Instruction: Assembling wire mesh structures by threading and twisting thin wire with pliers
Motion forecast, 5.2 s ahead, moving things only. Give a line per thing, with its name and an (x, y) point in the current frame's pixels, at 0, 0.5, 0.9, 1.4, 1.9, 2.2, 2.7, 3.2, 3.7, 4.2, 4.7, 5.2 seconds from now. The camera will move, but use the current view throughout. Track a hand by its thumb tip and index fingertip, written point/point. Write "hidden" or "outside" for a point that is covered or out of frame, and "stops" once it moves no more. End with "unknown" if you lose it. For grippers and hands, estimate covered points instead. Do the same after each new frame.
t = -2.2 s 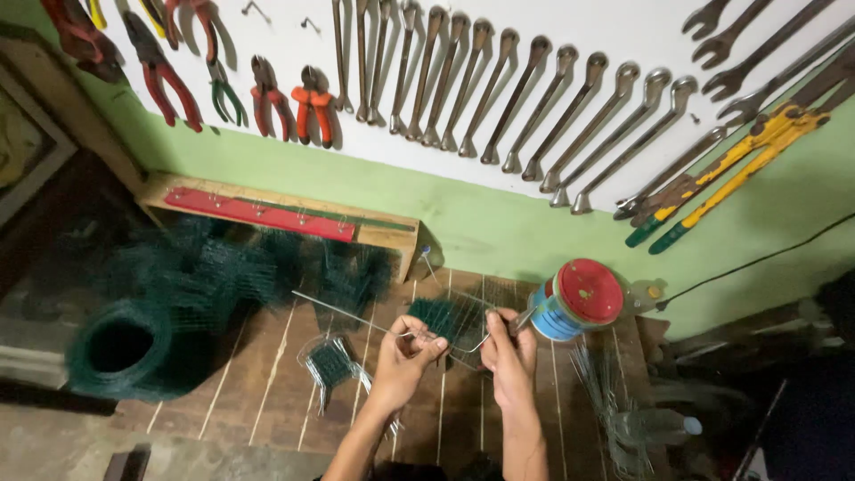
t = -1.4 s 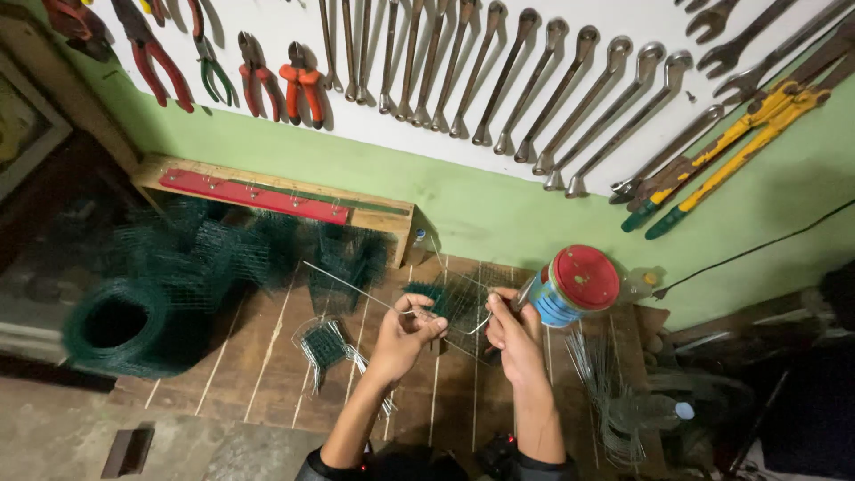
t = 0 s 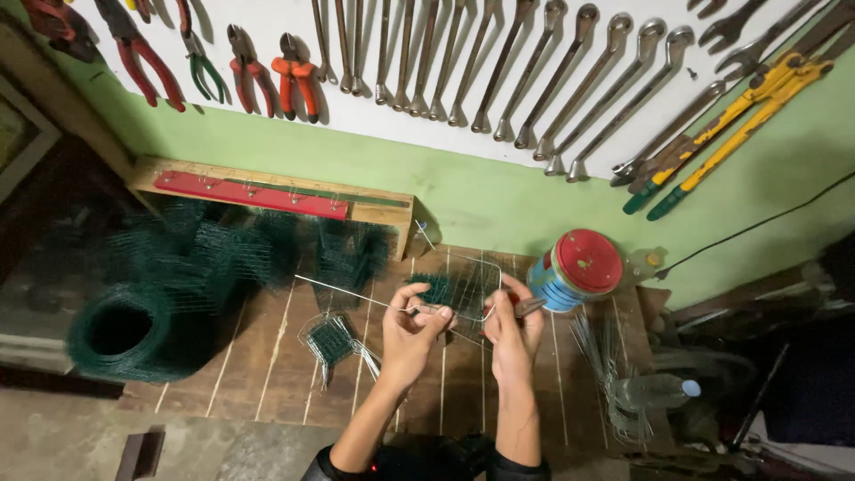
wire mesh panel with bent silver wire frame: (468, 291) (465, 288) (461, 286) (459, 286) (459, 288) (459, 289) (460, 287) (455, 282) (452, 281) (449, 281) stops
red-handled needle-nose pliers: (518, 311) (510, 310) (504, 314) (501, 318) (500, 325) (499, 324) (499, 322) (505, 320) (495, 334) (483, 331) (480, 329) (497, 328)
right hand: (497, 296)/(502, 277) (482, 306)/(499, 278) (475, 311)/(497, 274) (478, 307)/(483, 287) (482, 311)/(481, 292) (481, 310)/(482, 290) (477, 308)/(480, 291) (481, 313)/(493, 286) (466, 317)/(476, 299) (466, 320)/(470, 301) (471, 313)/(467, 304) (465, 308)/(476, 302)

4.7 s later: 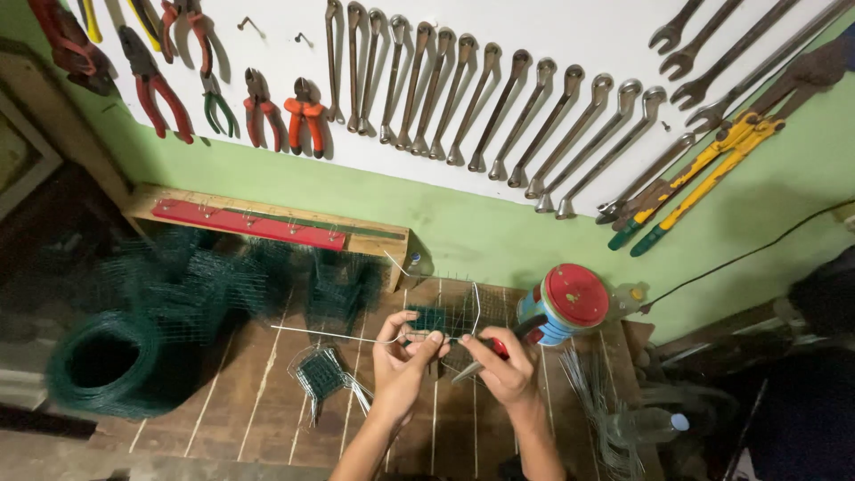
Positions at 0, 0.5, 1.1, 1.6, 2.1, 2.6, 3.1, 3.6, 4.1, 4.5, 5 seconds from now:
wire mesh panel with bent silver wire frame: (448, 310) (448, 308) (437, 306) (433, 307) (435, 312) (438, 310) (458, 304) (472, 305) (486, 312) (491, 319) (480, 314)
red-handled needle-nose pliers: (484, 359) (499, 359) (479, 341) (475, 342) (470, 347) (470, 346) (475, 339) (488, 338) (509, 344) (522, 334) (500, 362)
left hand: (436, 335)/(420, 314) (435, 335)/(419, 313) (430, 335)/(412, 316) (426, 337)/(405, 321) (428, 340)/(409, 323) (441, 337)/(420, 319) (467, 331)/(447, 313) (482, 335)/(461, 318) (490, 341)/(472, 319) (493, 346)/(479, 328) (492, 338)/(470, 327)
right hand: (473, 343)/(471, 334) (468, 338)/(479, 332) (457, 337)/(453, 330) (453, 337)/(454, 331) (452, 340)/(452, 333) (459, 340)/(455, 331) (477, 352)/(478, 334) (491, 340)/(480, 335) (508, 345)/(507, 328) (511, 337)/(513, 326) (513, 354)/(499, 337)

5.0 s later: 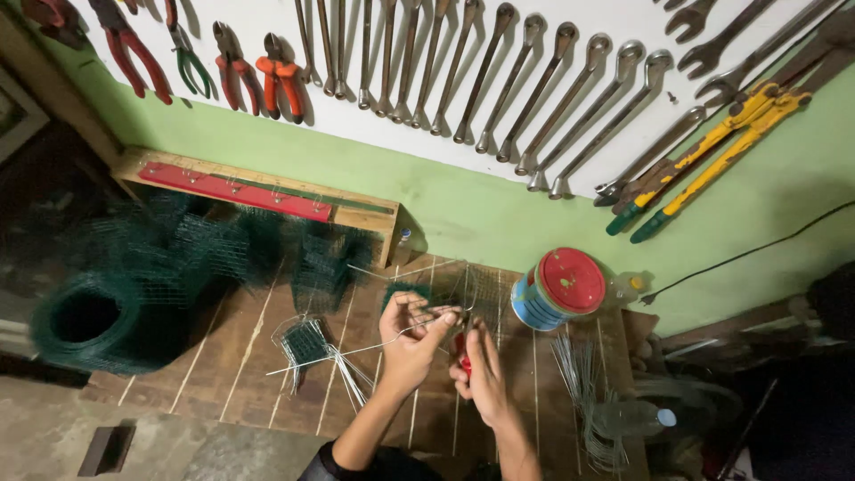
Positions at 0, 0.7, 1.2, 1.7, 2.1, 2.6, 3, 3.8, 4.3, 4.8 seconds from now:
wire mesh panel with bent silver wire frame: (442, 291) (447, 294) (450, 295) (448, 287) (443, 284) (414, 286) (407, 278) (404, 271) (401, 277) (406, 281)
red-handled needle-nose pliers: (464, 342) (463, 346) (470, 332) (472, 318) (468, 315) (474, 297) (456, 310) (425, 320) (420, 331) (421, 333)
left hand: (448, 316)/(426, 305) (455, 320)/(437, 313) (452, 326)/(431, 308) (446, 317)/(430, 294) (441, 311)/(426, 291) (401, 301)/(393, 289) (401, 291)/(372, 273) (400, 298)/(394, 264) (401, 309)/(392, 271) (403, 309)/(398, 282)
right hand: (476, 334)/(467, 317) (475, 332)/(457, 346) (472, 332)/(460, 327) (468, 317)/(471, 302) (464, 315)/(466, 301) (473, 295)/(452, 279) (439, 285)/(435, 276) (418, 302)/(419, 292) (418, 305)/(415, 297) (415, 311)/(417, 303)

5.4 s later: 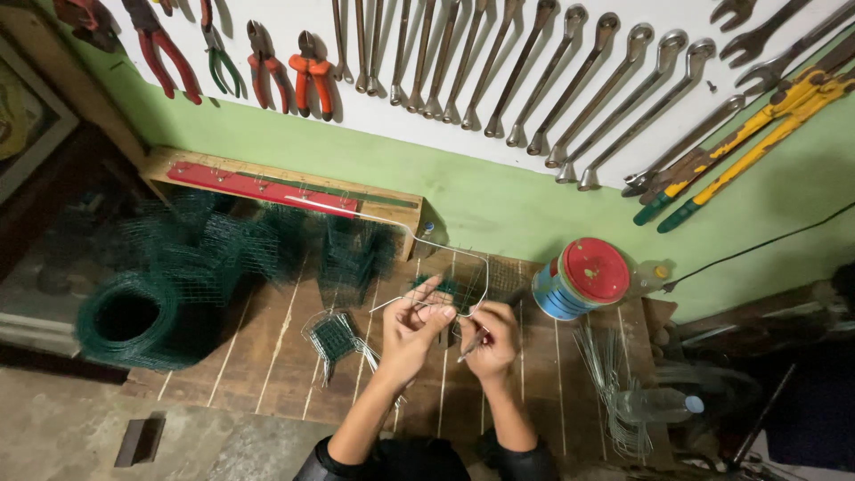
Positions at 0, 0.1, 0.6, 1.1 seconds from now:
red-handled needle-nose pliers: (477, 341) (486, 330) (485, 322) (476, 313)
right hand: (457, 315)/(472, 312) (465, 316)/(483, 308) (465, 312)/(464, 309) (459, 305)/(456, 301)

